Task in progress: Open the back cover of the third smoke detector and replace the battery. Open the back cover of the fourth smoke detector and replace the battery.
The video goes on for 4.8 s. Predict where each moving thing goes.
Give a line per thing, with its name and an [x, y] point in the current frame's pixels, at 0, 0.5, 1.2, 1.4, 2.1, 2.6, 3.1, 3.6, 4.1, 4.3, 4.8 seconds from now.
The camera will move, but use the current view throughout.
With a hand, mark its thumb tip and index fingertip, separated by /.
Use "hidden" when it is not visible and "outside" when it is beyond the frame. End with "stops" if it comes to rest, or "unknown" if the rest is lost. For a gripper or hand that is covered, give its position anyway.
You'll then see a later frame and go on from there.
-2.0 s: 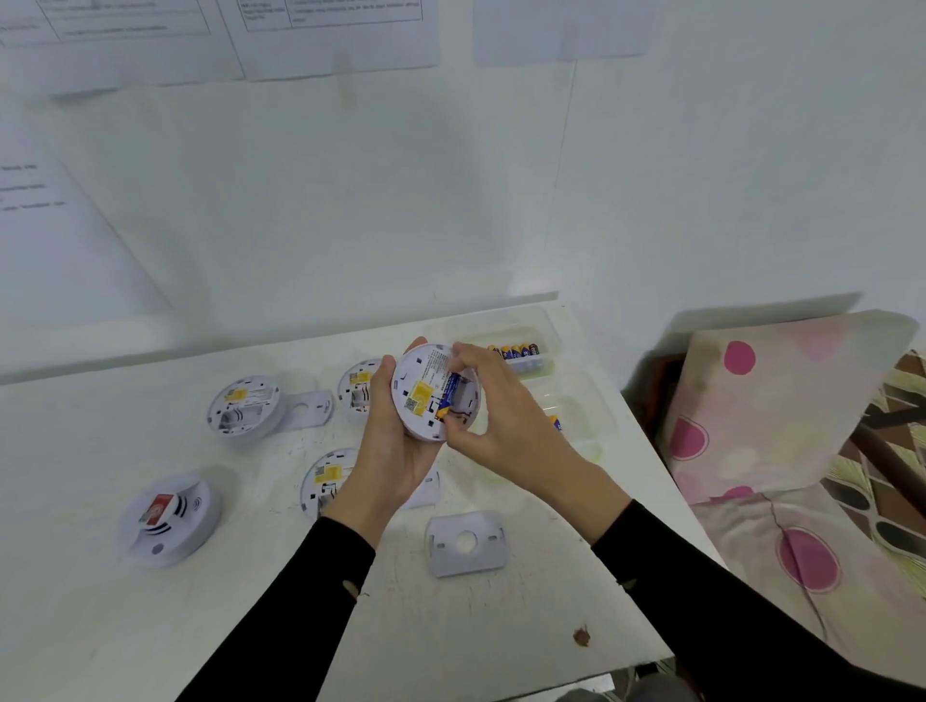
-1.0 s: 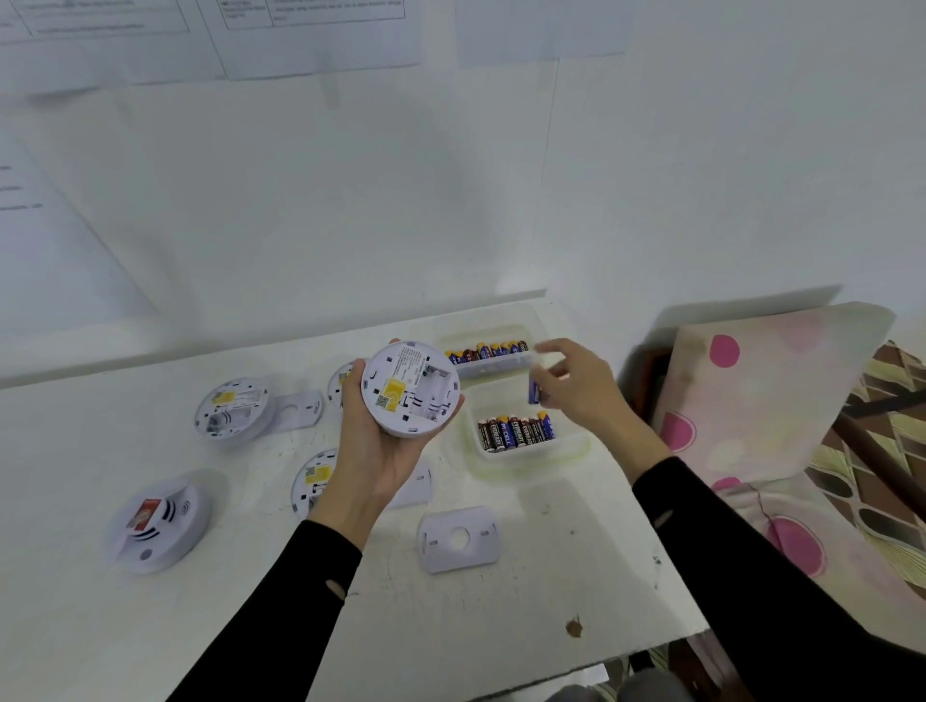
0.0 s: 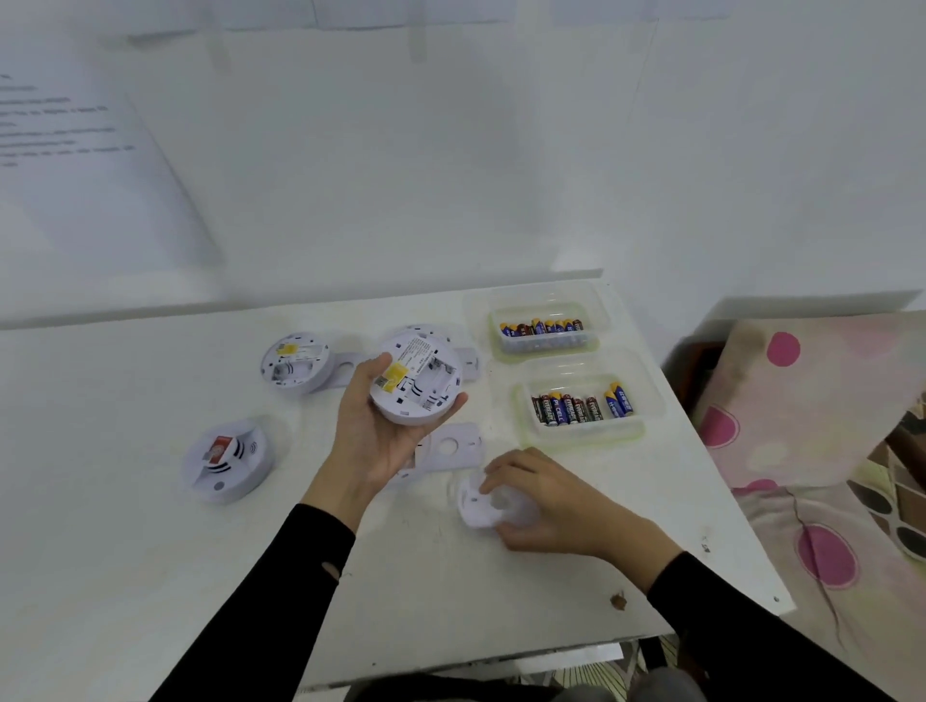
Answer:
white round smoke detector: [415, 375] [185, 346] [150, 374] stops
white round smoke detector: [227, 460] [227, 460] [227, 460] [227, 460] [229, 446] [284, 361] [428, 368] [434, 371] [460, 378] [476, 370] [488, 353]
white plastic back cover: [493, 499] [272, 403] [209, 380] [211, 380] [219, 381] stops
white plastic back cover: hidden hidden hidden hidden hidden [292, 357] [433, 364] [511, 507] stops
black AA battery: hidden hidden hidden hidden hidden hidden hidden [452, 389] [481, 399] [497, 392] [513, 373]
black AA battery: hidden hidden hidden hidden hidden hidden hidden [444, 379] [473, 388] [489, 382] [502, 361]
left hand: [397, 356]/[426, 348] [163, 331]/[196, 326] [133, 353]/[137, 378] [145, 356]/[132, 389] [241, 472]/[241, 404] [235, 315]/[296, 305] [392, 324]/[440, 320] [395, 332]/[463, 338] [424, 338]/[477, 333] [440, 330]/[490, 327] [455, 316]/[499, 315]
right hand: [500, 529]/[485, 492] [265, 430]/[262, 389] [196, 396]/[198, 367] [193, 388]/[197, 365] [266, 407]/[251, 407] [260, 391]/[294, 326] [418, 401]/[429, 327] [520, 537]/[501, 476] [542, 390]/[524, 387] [533, 381]/[517, 377] [525, 357]/[538, 361]

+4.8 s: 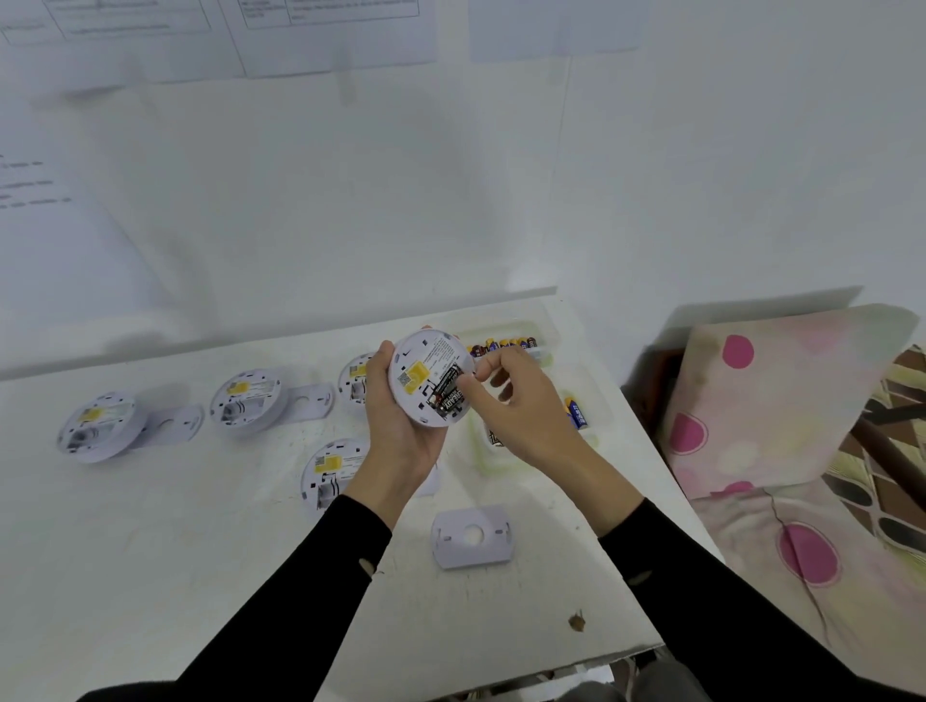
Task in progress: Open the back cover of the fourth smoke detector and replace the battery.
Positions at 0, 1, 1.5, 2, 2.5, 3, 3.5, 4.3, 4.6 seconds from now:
white round smoke detector: [431, 378] [449, 366] [461, 366] [453, 365] [455, 366] [458, 375] [435, 365] [428, 342] [432, 345]
black AA battery: [444, 385] [463, 371] [473, 372] [470, 362] [480, 354] [535, 412] [558, 417] stops
black AA battery: hidden hidden hidden hidden hidden hidden hidden [532, 341] [518, 320]
left hand: [394, 344]/[441, 340] [413, 330]/[460, 329] [430, 329]/[474, 332] [416, 330]/[479, 331] [420, 331]/[474, 334] [431, 345]/[481, 344] [406, 331]/[450, 325] [394, 308]/[438, 306] [399, 310]/[441, 307]
right hand: [463, 380]/[476, 383] [479, 367]/[475, 335] [462, 397]/[480, 350] [472, 385]/[449, 371] [494, 354]/[483, 339] [527, 400]/[527, 399] [534, 354]/[546, 374] [527, 341]/[528, 327] [522, 308]/[529, 308]

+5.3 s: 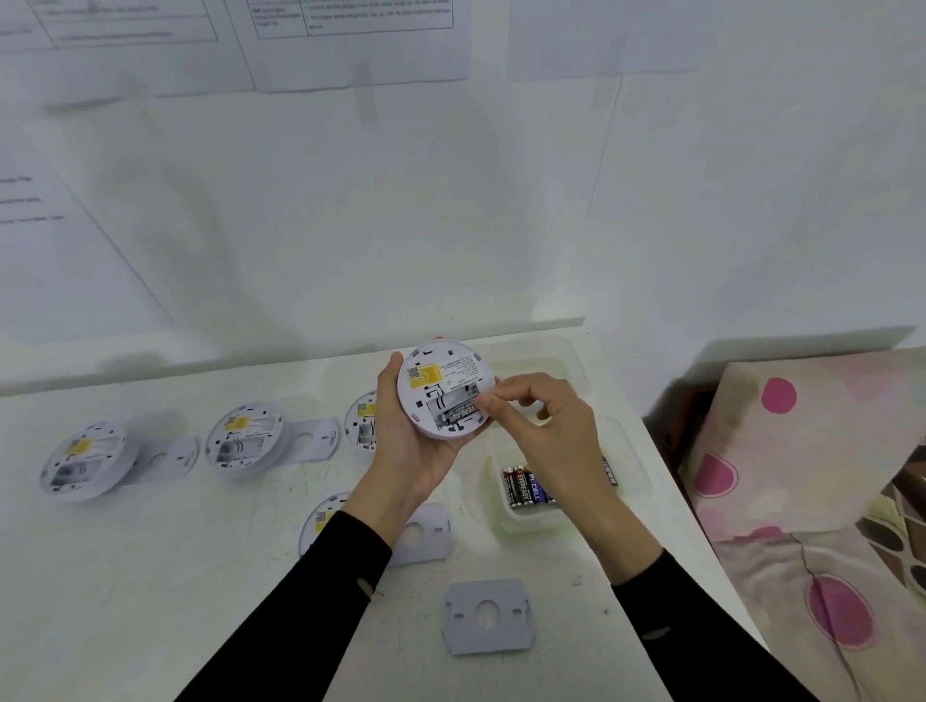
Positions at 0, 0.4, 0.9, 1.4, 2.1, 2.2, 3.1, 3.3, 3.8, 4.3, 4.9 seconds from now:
white round smoke detector: [446, 388] [417, 398] [423, 390] [423, 386] [429, 389] [432, 390] [440, 398] [443, 404] [406, 426] [385, 466] [405, 467]
white plastic back cover: [488, 617] [488, 617] [488, 617] [488, 617] [488, 617] [488, 617] [488, 617] [488, 617] [488, 617] [484, 608] [414, 456]
black AA battery: [460, 412] [428, 424] [434, 414] [436, 411] [435, 418] [434, 420] [459, 417] [461, 423] [420, 444] [402, 475] hidden
black AA battery: hidden hidden hidden [508, 390] [448, 399] [443, 403] [450, 407] [453, 412] [415, 432] [396, 462] hidden
left hand: [405, 357]/[456, 350] [380, 369]/[426, 358] [392, 357]/[436, 348] [390, 355]/[436, 343] [389, 358]/[436, 348] [389, 358]/[436, 352] [398, 372]/[444, 367] [403, 370]/[452, 369] [366, 392]/[415, 385] [342, 428]/[400, 414] [361, 436]/[413, 415]
right hand: [483, 397]/[488, 398] [454, 423]/[449, 409] [516, 356]/[500, 357] [504, 380]/[510, 376] [459, 409]/[464, 393] [452, 416]/[455, 402] [429, 425]/[489, 358] [430, 431]/[489, 353] [468, 567]/[475, 537] [477, 656]/[471, 584] [393, 496]/[422, 430]

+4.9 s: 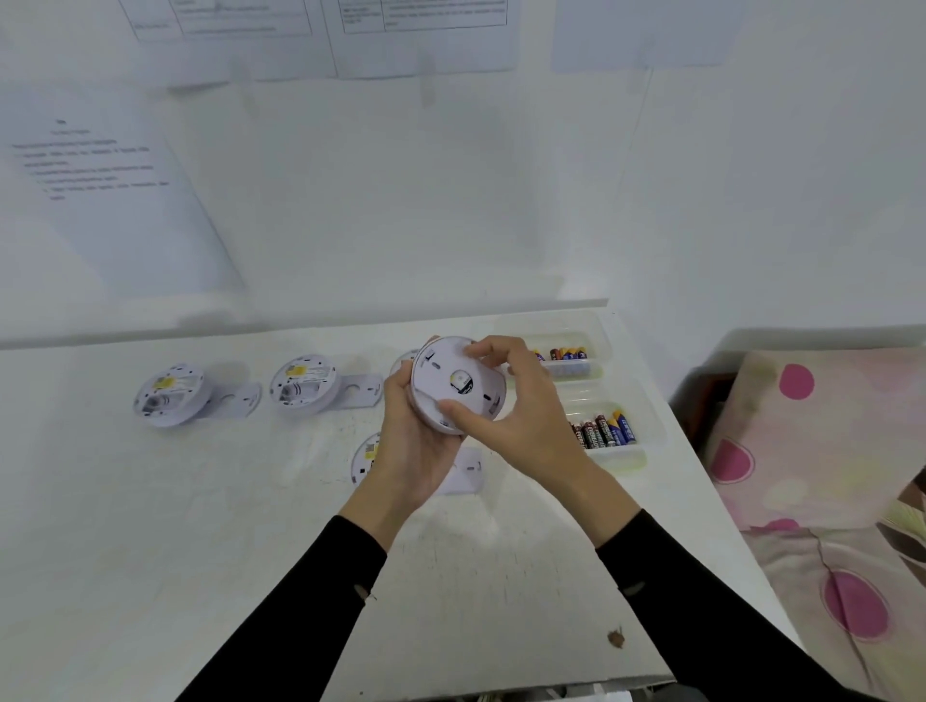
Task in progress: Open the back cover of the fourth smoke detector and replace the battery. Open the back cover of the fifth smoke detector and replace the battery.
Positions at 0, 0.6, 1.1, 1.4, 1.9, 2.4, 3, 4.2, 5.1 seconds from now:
white round smoke detector: [454, 385] [451, 376] [446, 369] [414, 376] [261, 437] [258, 471] [249, 474] stops
white round smoke detector: [370, 460] [370, 460] [370, 460] [370, 460] [370, 460] [281, 467] [258, 430] [462, 324] [461, 320]
white plastic back cover: [460, 382] [456, 372] [451, 367] [415, 369] hidden hidden hidden hidden hidden
blue and yellow AA battery: hidden hidden hidden hidden hidden hidden hidden [544, 319] [468, 376]
left hand: [416, 364]/[457, 356] [416, 355]/[446, 326] [411, 345]/[439, 326] [386, 366]/[425, 349] [289, 465]/[208, 395] [272, 503]/[217, 431] [309, 412]/[324, 400] [426, 332]/[470, 329] [423, 325]/[467, 317]
right hand: [445, 406]/[471, 354] [440, 406]/[464, 347] [434, 384]/[471, 348] [410, 367]/[425, 357] [345, 427]/[359, 415] [337, 509]/[392, 421] [338, 481]/[389, 389] [542, 324]/[553, 336] [491, 366]/[490, 358]

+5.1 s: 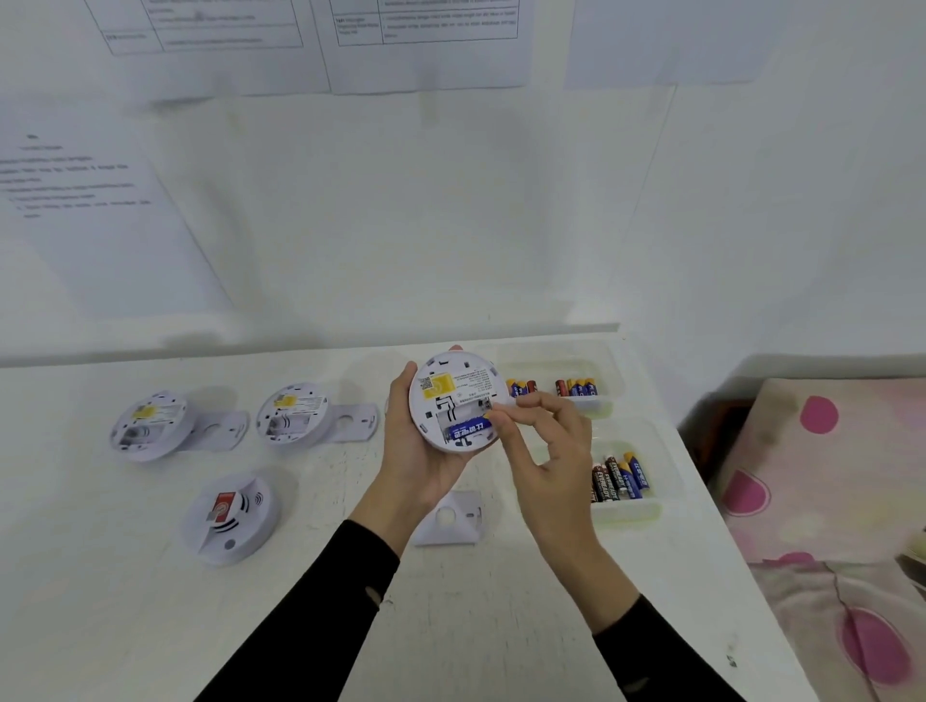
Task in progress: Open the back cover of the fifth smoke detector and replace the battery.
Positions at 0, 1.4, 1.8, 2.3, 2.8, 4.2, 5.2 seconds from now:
white round smoke detector: [457, 401] [449, 384] [447, 384] [452, 388] [459, 394] [488, 387] [481, 377]
blue and yellow AA battery: [467, 428] [457, 412] [457, 411] [462, 414] hidden [489, 412] [485, 403]
blue and yellow AA battery: hidden [519, 388] [529, 385] [505, 371] hidden [490, 399] [485, 390]
left hand: [419, 366]/[468, 357] [420, 350]/[467, 340] [419, 351]/[466, 342] [417, 352]/[461, 342] [422, 358]/[479, 370] [463, 396]/[465, 363] [459, 389]/[451, 350]
right hand: [493, 418]/[492, 408] [521, 385]/[530, 393] [524, 370]/[532, 368] [530, 365]/[533, 360] [466, 407]/[456, 401] [521, 380]/[509, 377] [506, 389]/[507, 362]

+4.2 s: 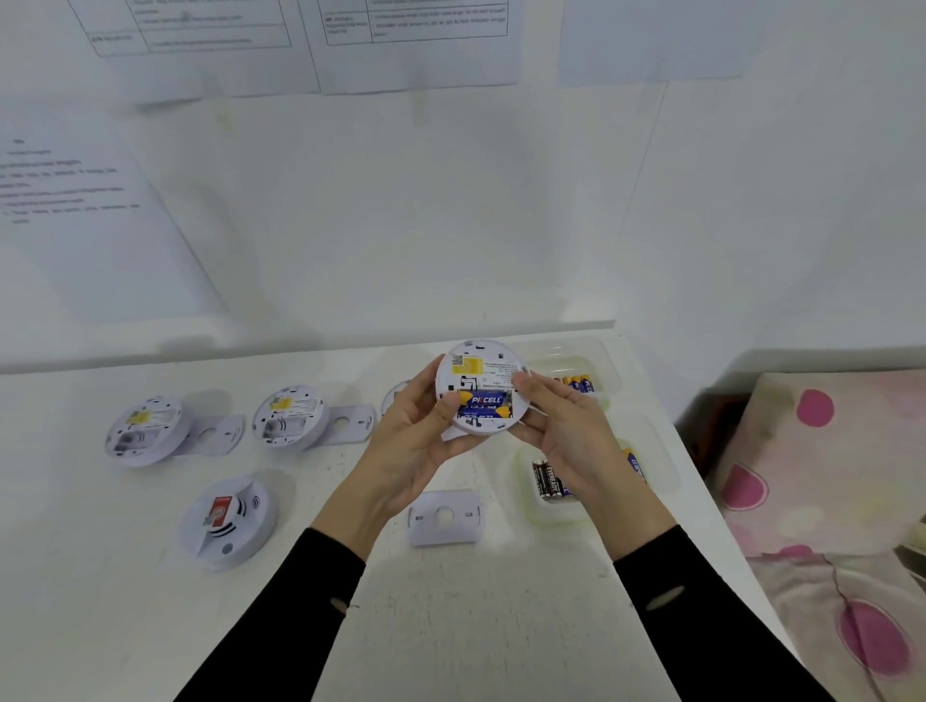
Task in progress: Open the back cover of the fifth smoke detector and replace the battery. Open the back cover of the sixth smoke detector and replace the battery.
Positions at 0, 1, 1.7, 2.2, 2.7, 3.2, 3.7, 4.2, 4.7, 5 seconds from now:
white round smoke detector: [483, 386] [476, 376] [435, 406] [388, 409] [411, 396] [405, 397] [403, 395] [395, 399] [388, 495] [388, 498]
white plastic back cover: [444, 517] [444, 517] [444, 517] [434, 515] [406, 399] [405, 397] [403, 394] [402, 397] hidden hidden
blue and yellow AA battery: [485, 411] [481, 402] [441, 431] [397, 432] hidden hidden hidden hidden hidden hidden
blue and yellow AA battery: [486, 398] [481, 389] [439, 416] [391, 419] hidden hidden hidden hidden hidden hidden
left hand: [459, 396]/[461, 362] [454, 389]/[446, 350] [384, 374]/[433, 377] [336, 386]/[383, 383] [353, 381]/[405, 371] [363, 371]/[397, 360] [363, 363]/[382, 338] [386, 385]/[378, 339] [422, 530]/[360, 452] [424, 520]/[376, 462]
right hand: [516, 379]/[504, 375] [502, 388]/[502, 361] [478, 402]/[479, 369] [433, 536]/[427, 481] [394, 425]/[422, 368] [395, 421]/[431, 361] [389, 415]/[433, 368] [411, 397]/[435, 369] [468, 434]/[449, 441] [469, 439]/[451, 445]

